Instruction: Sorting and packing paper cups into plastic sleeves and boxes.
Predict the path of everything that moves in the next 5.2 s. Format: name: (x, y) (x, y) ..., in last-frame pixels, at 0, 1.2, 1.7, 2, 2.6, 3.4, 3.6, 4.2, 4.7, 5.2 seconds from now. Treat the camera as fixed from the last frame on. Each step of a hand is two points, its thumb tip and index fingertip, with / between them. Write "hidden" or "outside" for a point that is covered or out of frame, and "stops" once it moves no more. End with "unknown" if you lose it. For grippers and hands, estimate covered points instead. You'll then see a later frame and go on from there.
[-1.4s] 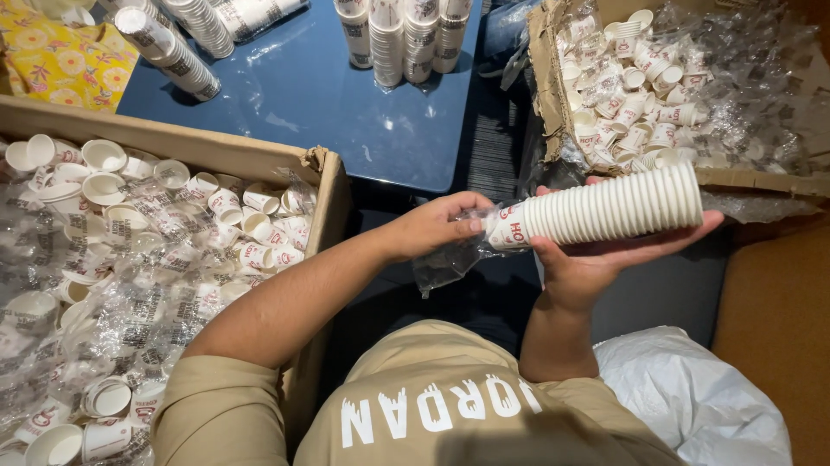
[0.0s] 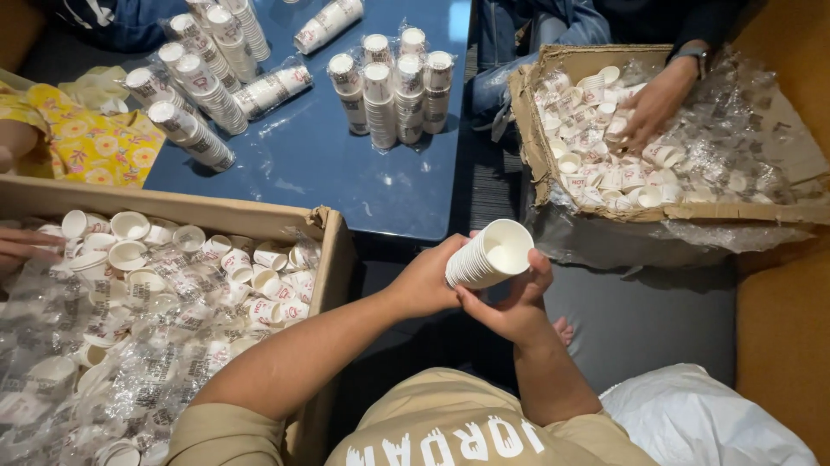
tall stack of white paper cups: (489, 255) (521, 226) (522, 232) (507, 241) (492, 252) (510, 246) (501, 243) (481, 243) (473, 245) (461, 243)
clear plastic sleeve: hidden (454, 253) (460, 269) (458, 271) (448, 284) (468, 289) hidden hidden hidden hidden
left hand: (480, 299)/(479, 252) (476, 269)/(466, 217) (461, 246)/(459, 245) (455, 247)/(457, 246) (452, 246)/(458, 251) (483, 303)/(486, 267) (482, 297)/(481, 262) (478, 286)/(470, 248) (477, 287)/(469, 246) (474, 278)/(462, 237)
right hand: (458, 295)/(533, 253) (501, 250)/(600, 213) (490, 262)/(592, 216) (476, 280)/(570, 227) (464, 303)/(544, 238) (478, 283)/(568, 233) (470, 282)/(553, 233) (461, 283)/(518, 229) (460, 286)/(506, 235) (464, 279)/(489, 235)

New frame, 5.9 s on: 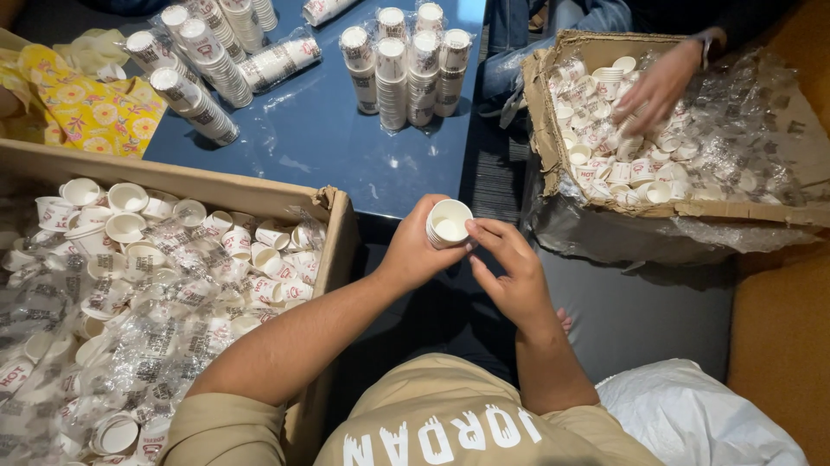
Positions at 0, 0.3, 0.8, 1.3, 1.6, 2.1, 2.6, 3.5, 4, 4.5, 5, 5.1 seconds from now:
tall stack of white paper cups: (449, 224) (449, 225) (452, 228) (454, 238) (453, 235) (451, 246) (455, 253) (450, 248) (452, 257) (462, 271) (483, 266) (493, 262)
clear plastic sleeve: hidden hidden hidden (451, 252) (449, 249) (452, 263) (458, 268) (451, 253) (457, 252) (463, 266) (480, 258) (487, 264)
left hand: (473, 246)/(457, 208) (475, 243)/(458, 208) (479, 251)/(463, 212) (459, 220)/(471, 218) (454, 215)/(469, 216) (432, 204)/(462, 211) (444, 213)/(468, 225) (456, 224)/(462, 223) (463, 241)/(458, 234) (474, 252)/(465, 244) (455, 227)/(454, 227) (453, 224)/(453, 224)
right hand: (470, 261)/(467, 222) (470, 258)/(469, 224) (475, 253)/(473, 227) (523, 240)/(530, 230) (538, 301)/(547, 310) (464, 260)/(463, 237) (459, 265)/(462, 247) (469, 256)/(470, 249) (465, 256)/(478, 229) (470, 255)/(471, 248) (502, 245)/(503, 247) (519, 233)/(527, 242)

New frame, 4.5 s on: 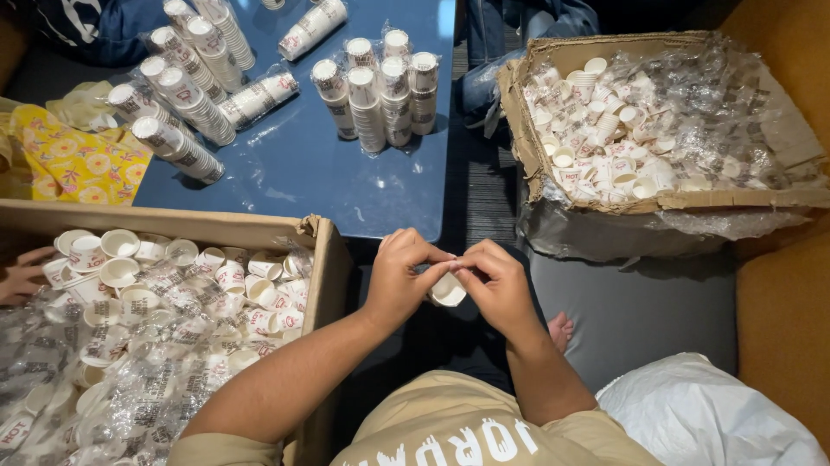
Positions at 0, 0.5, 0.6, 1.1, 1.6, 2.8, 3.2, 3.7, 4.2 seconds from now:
tall stack of white paper cups: (447, 286) (466, 279) (474, 275) (477, 213) (439, 287) (417, 254) (436, 144) (427, 107) (423, 98)
clear plastic sleeve: (447, 281) (463, 272) (469, 277) (477, 213) (441, 277) (415, 260) (436, 144) (427, 107) (423, 98)
left hand: (456, 266)/(447, 260) (434, 244)/(434, 244) (432, 242)/(432, 241) (432, 247)/(429, 234) (457, 296)/(440, 281) (383, 208)/(383, 206) (381, 203)/(379, 193) (387, 199)/(397, 199) (389, 200)/(403, 205)
right hand: (454, 270)/(454, 263) (483, 257)/(485, 258) (498, 243)/(506, 251) (515, 176)/(519, 184) (461, 229)/(463, 236) (405, 260)/(416, 215) (426, 185)/(447, 154) (415, 148)/(446, 123) (410, 140)/(437, 112)

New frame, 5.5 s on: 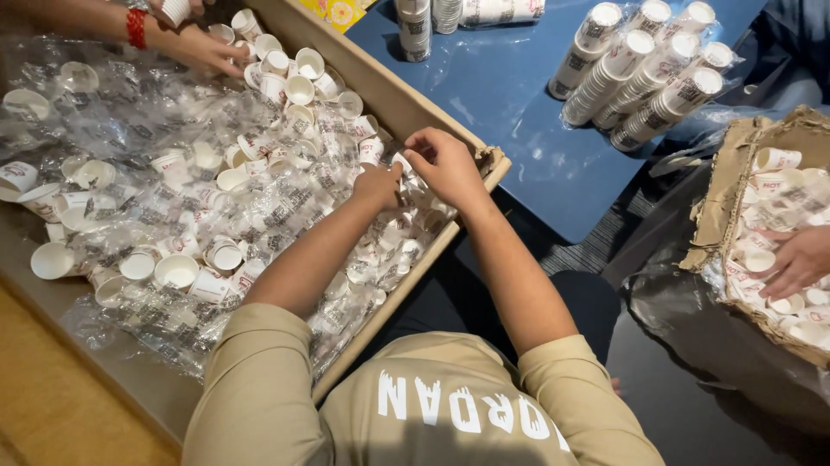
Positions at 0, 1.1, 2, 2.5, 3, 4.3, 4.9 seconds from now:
short stack of white paper cups: (403, 163) (420, 151) (406, 155) (386, 188) (397, 163) (397, 178) (397, 163)
left hand: (406, 201)/(397, 173) (349, 273)/(376, 238) (330, 218)/(338, 208) (379, 202)/(375, 199) (363, 239)/(367, 209) (373, 210)/(375, 203) (393, 208)/(383, 170)
right hand: (407, 154)/(411, 144) (411, 168)/(423, 132) (402, 173)/(407, 130) (394, 219)/(384, 167) (397, 187)/(393, 148) (403, 207)/(378, 180) (398, 194)/(390, 145)

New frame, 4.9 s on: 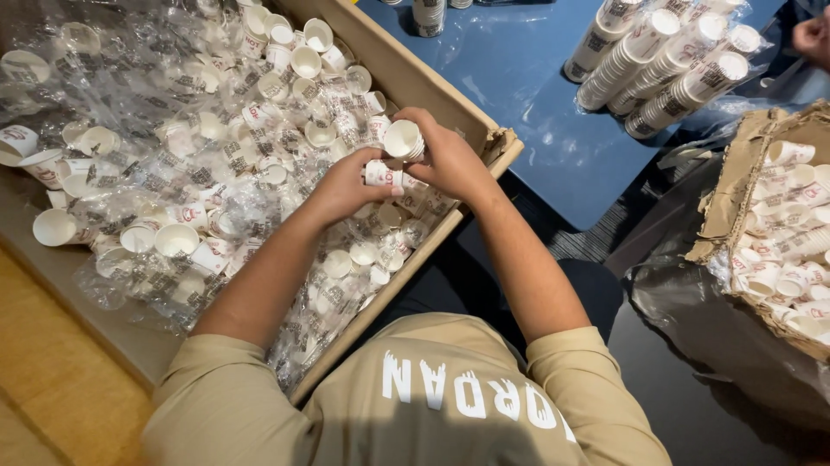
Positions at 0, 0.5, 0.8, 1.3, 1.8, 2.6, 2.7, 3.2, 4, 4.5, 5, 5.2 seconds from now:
short stack of white paper cups: (405, 141) (421, 117) (402, 138) (414, 126) (414, 131) (408, 130) (406, 130) (405, 132) (405, 162) (410, 159) (410, 130) (406, 132)
white paper cup with red print: (383, 177) (391, 155) hidden hidden hidden hidden hidden hidden hidden hidden hidden hidden
left hand: (398, 189)/(389, 149) (396, 166)/(399, 149) (393, 165)/(392, 146) (328, 154)/(311, 124) (351, 147)/(347, 147) (367, 136)/(363, 123) (379, 201)/(371, 185) (390, 193)/(397, 166) (382, 164)/(395, 138) (400, 198)/(403, 137) (371, 223)/(376, 204) (376, 220)/(381, 208)
right hand: (404, 174)/(398, 122) (407, 133)/(421, 87) (392, 161)/(399, 114) (400, 148)/(415, 110) (403, 156)/(418, 113) (406, 162)/(415, 117) (403, 161)/(411, 113) (400, 165)/(408, 117) (402, 191)/(400, 146) (406, 187)/(407, 139) (400, 156)/(414, 106) (399, 159)/(410, 109)

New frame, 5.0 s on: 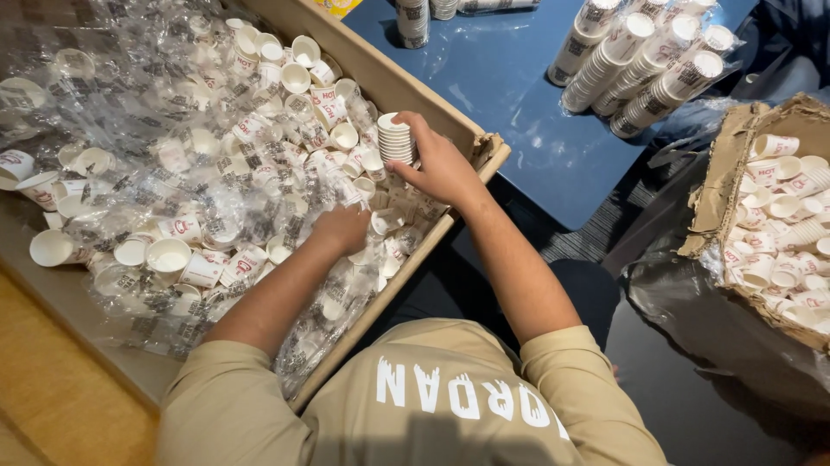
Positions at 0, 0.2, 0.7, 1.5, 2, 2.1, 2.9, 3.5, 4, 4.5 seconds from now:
short stack of white paper cups: (396, 140) (392, 142) (400, 130) (400, 133) (405, 127) (404, 128) (393, 149) (393, 165) (390, 135) (389, 146)
white paper cup with red print: (328, 105) (328, 105) (328, 105) (328, 105) (328, 105) (328, 105) (329, 121) (374, 154) hidden hidden
left hand: (364, 233)/(368, 214) (368, 230)/(372, 217) (354, 185)/(357, 181) (369, 153)/(364, 129) (356, 150)/(359, 137) (350, 140)/(354, 138) (342, 136)/(335, 128) (385, 156)/(381, 156) (374, 204)/(363, 174) (355, 135)/(315, 88)
right hand: (388, 165)/(399, 116) (386, 169)/(395, 119) (393, 166)/(414, 97) (394, 168)/(401, 122) (396, 158)/(411, 111) (394, 158)/(409, 114) (393, 177)/(396, 131) (397, 192)/(395, 153) (391, 171)/(397, 124) (394, 180)/(398, 137)

